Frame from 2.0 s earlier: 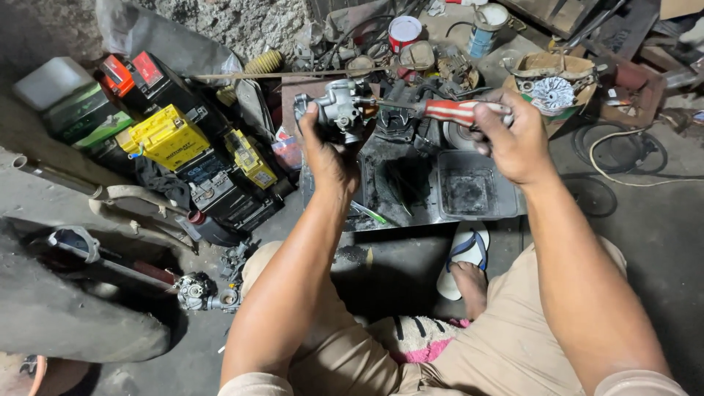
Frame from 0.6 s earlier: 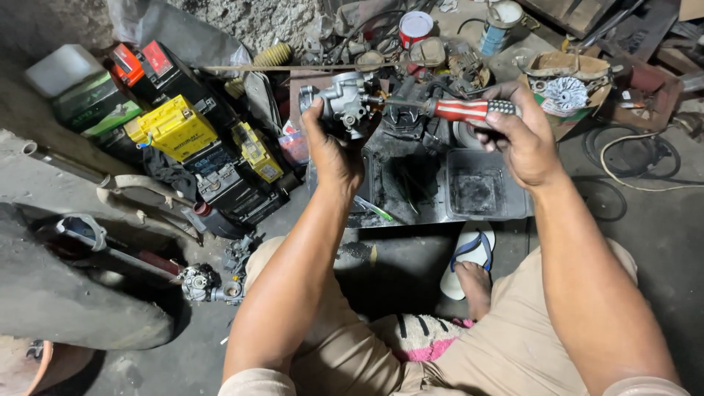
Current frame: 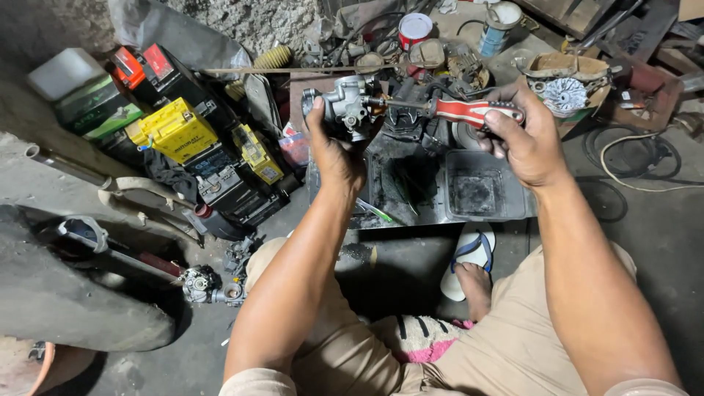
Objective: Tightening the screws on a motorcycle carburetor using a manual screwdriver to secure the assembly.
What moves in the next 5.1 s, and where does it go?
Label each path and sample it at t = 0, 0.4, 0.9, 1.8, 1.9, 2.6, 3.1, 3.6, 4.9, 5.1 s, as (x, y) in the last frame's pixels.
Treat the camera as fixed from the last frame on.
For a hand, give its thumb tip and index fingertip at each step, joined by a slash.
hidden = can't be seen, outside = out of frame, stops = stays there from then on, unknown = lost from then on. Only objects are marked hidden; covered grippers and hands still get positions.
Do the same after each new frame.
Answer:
left hand: (320, 94)/(333, 106) (313, 99)/(331, 113) (318, 96)/(333, 106) (323, 98)/(334, 100) (315, 94)/(326, 98) (320, 106)/(325, 107) (321, 96)/(312, 106) (316, 113)/(327, 119) (317, 94)/(328, 98) (321, 94)/(314, 100)
right hand: (487, 111)/(488, 105) (498, 104)/(489, 99) (498, 101)/(490, 103) (498, 102)/(494, 121) (499, 96)/(494, 126) (494, 111)/(491, 102) (495, 101)/(488, 114) (495, 96)/(491, 125) (480, 115)/(483, 99) (496, 99)/(489, 113)

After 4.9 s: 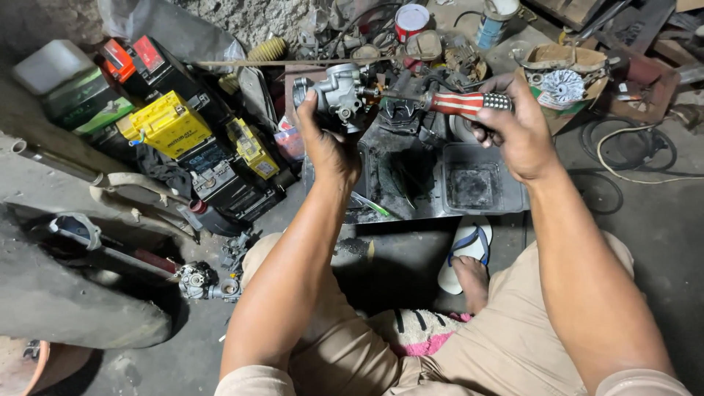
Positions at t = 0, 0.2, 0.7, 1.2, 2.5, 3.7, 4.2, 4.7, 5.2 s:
screwdriver with stars-and-stripes handle: (445, 102) (449, 101) (456, 92) (451, 97) (454, 104) (447, 104) (453, 104) (442, 105) (443, 100)
left hand: (312, 84)/(324, 89) (316, 85)/(309, 91) (315, 104)/(327, 100) (316, 87)/(327, 85) (323, 91)/(336, 94) (314, 90)/(327, 93) (305, 98)/(319, 105) (306, 92)/(317, 99) (308, 99)/(323, 114)
right hand: (479, 106)/(482, 89) (495, 89)/(488, 103) (495, 87)/(495, 89) (484, 99)/(488, 94) (503, 86)/(497, 110) (492, 79)/(476, 107) (499, 81)/(491, 112) (479, 99)/(472, 114) (480, 97)/(475, 105)

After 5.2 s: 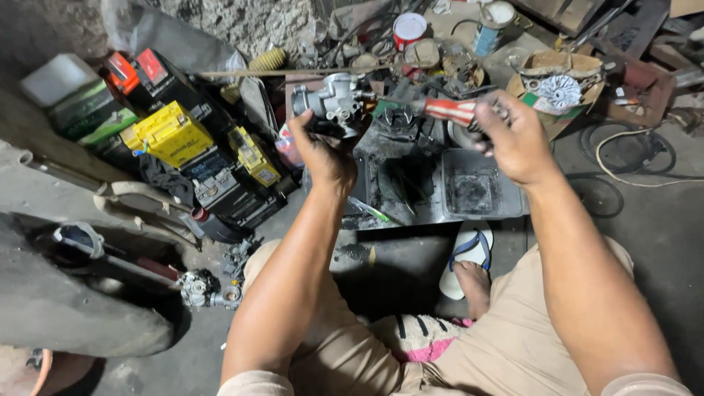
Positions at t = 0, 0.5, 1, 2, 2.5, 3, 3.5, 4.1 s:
left hand: (307, 110)/(322, 124) (309, 97)/(318, 106) (310, 103)/(324, 107) (310, 104)/(327, 101) (312, 96)/(327, 95) (312, 100)/(318, 104) (316, 112)/(327, 115) (321, 104)/(313, 102)
right hand: (476, 106)/(471, 114) (472, 110)/(474, 103) (476, 112)/(478, 98) (475, 113)/(479, 93) (472, 116)/(477, 98) (475, 115)/(472, 102) (487, 85)/(475, 126) (489, 95)/(482, 124)

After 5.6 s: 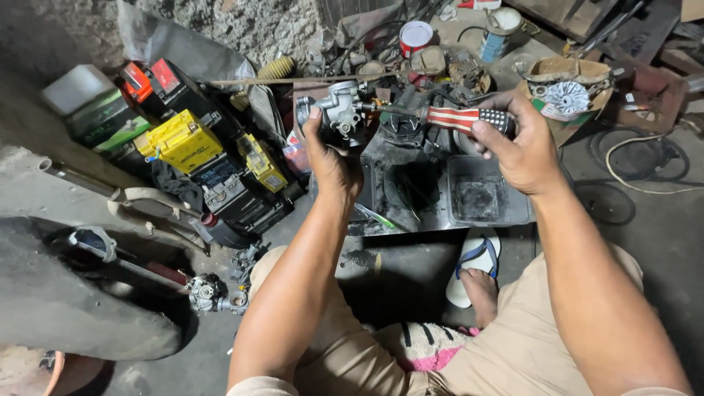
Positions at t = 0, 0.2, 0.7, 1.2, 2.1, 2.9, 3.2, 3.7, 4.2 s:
left hand: (315, 105)/(328, 108) (318, 111)/(327, 114) (318, 106)/(328, 110) (326, 110)/(332, 110) (321, 107)/(327, 112) (310, 106)/(325, 119) (317, 107)/(333, 110) (322, 102)/(312, 112) (315, 112)/(326, 112)
right hand: (473, 123)/(479, 110) (489, 106)/(481, 135) (490, 107)/(478, 130) (496, 104)/(491, 125) (478, 122)/(481, 107) (485, 104)/(479, 134) (480, 125)/(479, 112) (479, 119)/(482, 102) (483, 122)/(479, 109)

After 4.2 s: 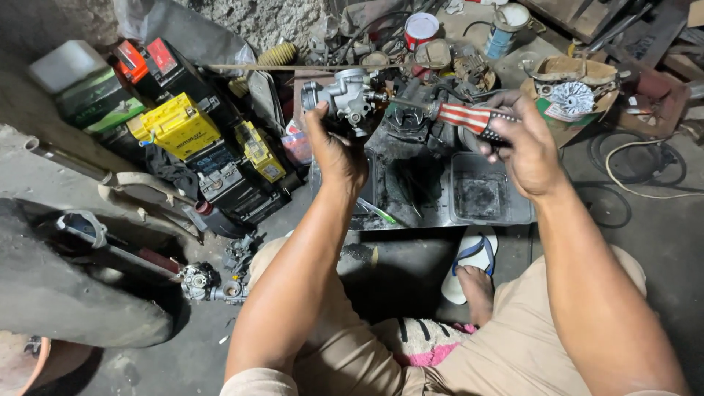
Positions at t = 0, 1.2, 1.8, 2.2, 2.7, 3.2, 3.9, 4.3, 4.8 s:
screwdriver with stars-and-stripes handle: (452, 113) (455, 111) (455, 116) (453, 109) (460, 115) (457, 114) (456, 117) (453, 116) (432, 139)
left hand: (321, 100)/(332, 102) (320, 106)/(332, 110) (325, 93)/(313, 97) (316, 103)/(324, 103) (326, 106)/(337, 107) (323, 102)/(328, 103) (325, 104)/(336, 106) (321, 96)/(312, 101) (314, 89)/(342, 99)
right hand: (494, 118)/(491, 104) (497, 109)/(493, 117) (496, 105)/(486, 120) (488, 114)/(491, 100) (511, 99)/(498, 118) (509, 97)/(493, 129) (503, 105)/(494, 125) (490, 112)/(486, 124) (450, 152)/(452, 159)

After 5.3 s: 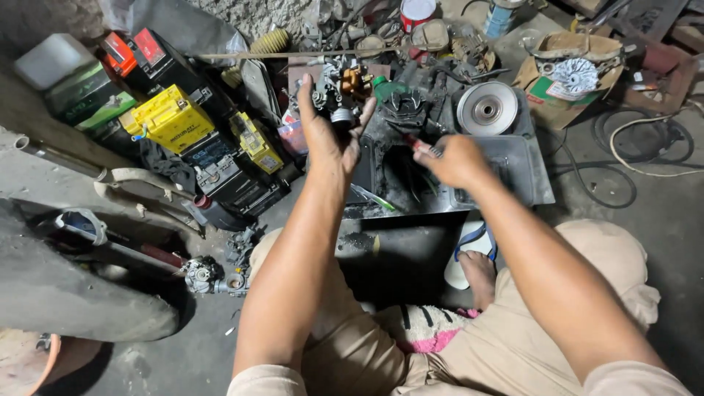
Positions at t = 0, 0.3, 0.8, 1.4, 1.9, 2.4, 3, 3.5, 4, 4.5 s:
silver motorcycle carburetor body: (342, 88) (350, 87) (356, 88) (350, 93) (352, 96) (399, 107) (425, 163) (395, 161) (349, 148) (363, 156)
screwdriver with stars-and-stripes handle: (421, 146) (400, 163) (389, 167) (387, 167) (383, 175) hidden hidden hidden (385, 179) hidden
left hand: (307, 78)/(332, 76) (311, 69)/(347, 81) (313, 70)/(352, 79) (308, 80)/(359, 79) (309, 83)/(363, 81) (356, 93)/(400, 90) (403, 148)/(416, 148) (364, 150)/(386, 149) (320, 133)/(342, 136) (332, 142)/(356, 143)
right hand: (414, 154)/(439, 144) (419, 187)/(422, 175) (382, 183)/(402, 173) (376, 183)/(397, 179) (376, 186)/(396, 180) (475, 150)/(475, 142) (473, 179)/(468, 173) (463, 184)/(461, 177) (469, 149)/(480, 148) (433, 137)/(439, 130)

